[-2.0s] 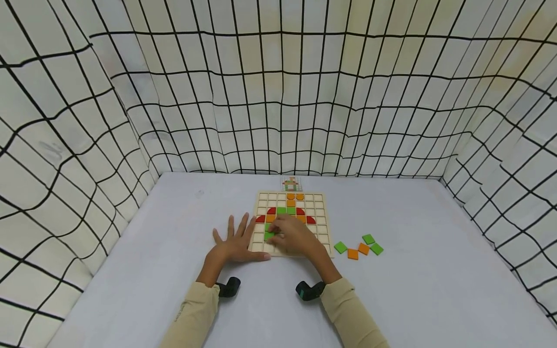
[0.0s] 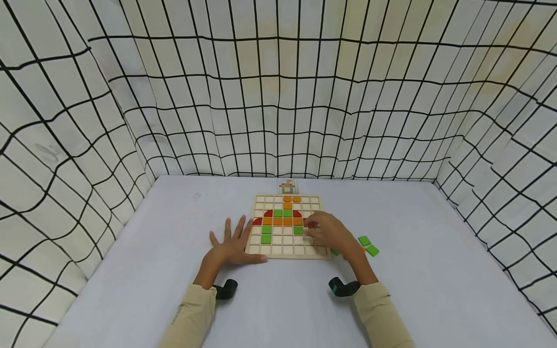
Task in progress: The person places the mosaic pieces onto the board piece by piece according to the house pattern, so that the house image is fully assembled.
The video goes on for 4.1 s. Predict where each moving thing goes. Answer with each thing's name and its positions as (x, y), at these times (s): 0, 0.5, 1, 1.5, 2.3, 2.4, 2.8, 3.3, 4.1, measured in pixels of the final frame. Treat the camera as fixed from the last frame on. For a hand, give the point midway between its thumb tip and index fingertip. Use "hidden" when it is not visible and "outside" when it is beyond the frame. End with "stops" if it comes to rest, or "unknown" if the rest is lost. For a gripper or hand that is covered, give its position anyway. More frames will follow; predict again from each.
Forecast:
green square tile: (335, 252) (338, 251) (337, 243) (335, 239) (313, 236) (309, 237) (300, 239) stops
right hand: (293, 229) (319, 243) (325, 243) (323, 241) (301, 238) (297, 238) (289, 239) stops

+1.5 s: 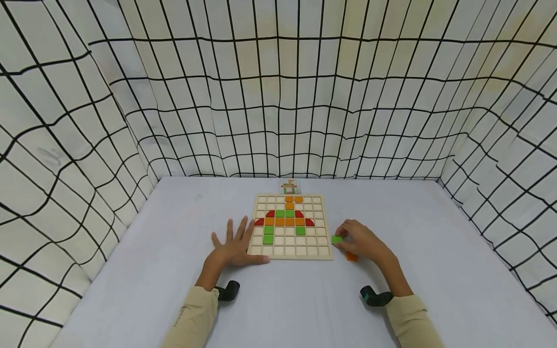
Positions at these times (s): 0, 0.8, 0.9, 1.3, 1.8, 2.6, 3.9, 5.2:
green square tile: (337, 240) (315, 236) (311, 237) (302, 239) stops
right hand: (325, 241) (303, 238) (299, 239) (291, 240) (290, 240) (289, 240) (347, 230) (349, 237)

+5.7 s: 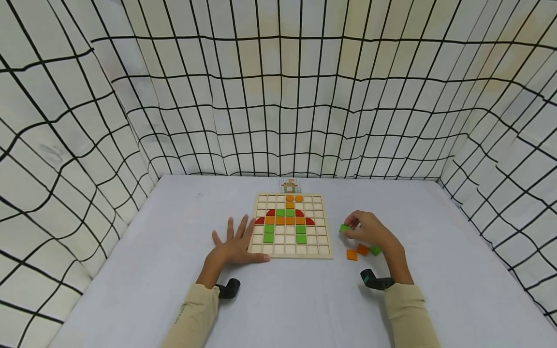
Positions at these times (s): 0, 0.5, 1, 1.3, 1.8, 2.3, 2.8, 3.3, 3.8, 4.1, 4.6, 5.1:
green square tile: (345, 229) (313, 233) (286, 238) (275, 243) (271, 244) (268, 248) stops
right hand: (333, 230) (301, 234) (275, 239) (265, 243) (259, 246) (259, 245) (259, 246) (267, 241) (287, 234) (301, 232) (324, 240) (339, 253)

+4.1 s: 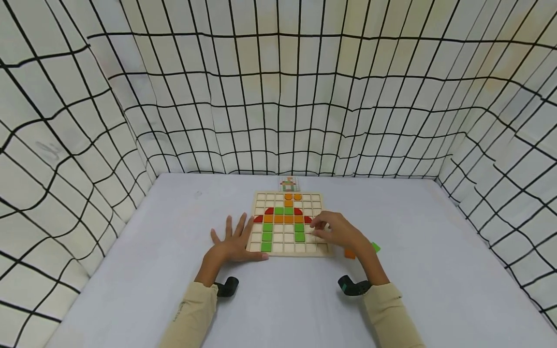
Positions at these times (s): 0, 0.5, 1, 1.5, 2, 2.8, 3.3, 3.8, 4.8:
orange square tile: (349, 254) (349, 254) (350, 252) (349, 247) (339, 245) (297, 245) (280, 246) stops
right hand: (300, 230) (322, 238) (337, 252) (338, 248) (328, 246) (285, 247) (269, 247) stops

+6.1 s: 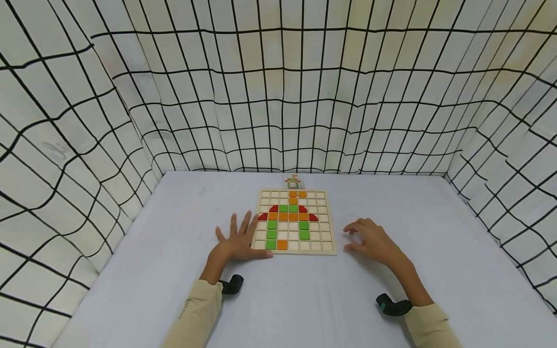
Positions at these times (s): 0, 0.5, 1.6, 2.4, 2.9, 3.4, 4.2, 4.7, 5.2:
orange square tile: hidden (365, 247) (350, 241) (307, 241) (295, 243) stops
right hand: (334, 240) (350, 248) (338, 242) (293, 244) (282, 245) (281, 245) (281, 246) (289, 240) (317, 233)

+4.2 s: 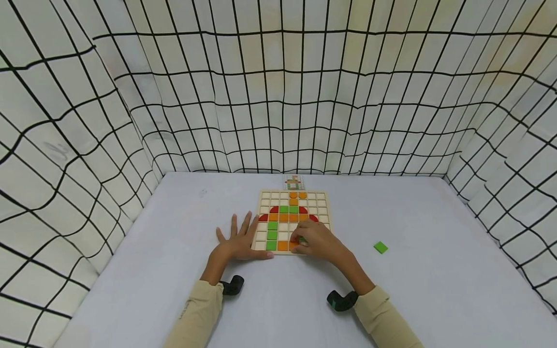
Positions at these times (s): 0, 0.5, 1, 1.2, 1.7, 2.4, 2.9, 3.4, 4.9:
green square tile: (380, 247) (380, 247) (380, 247) (381, 247) (381, 246) (380, 245) (374, 246) (344, 240) (305, 246)
right hand: (281, 247) (289, 241) (317, 234) (333, 235) (363, 244) (367, 247) (361, 247) (332, 242) (294, 247)

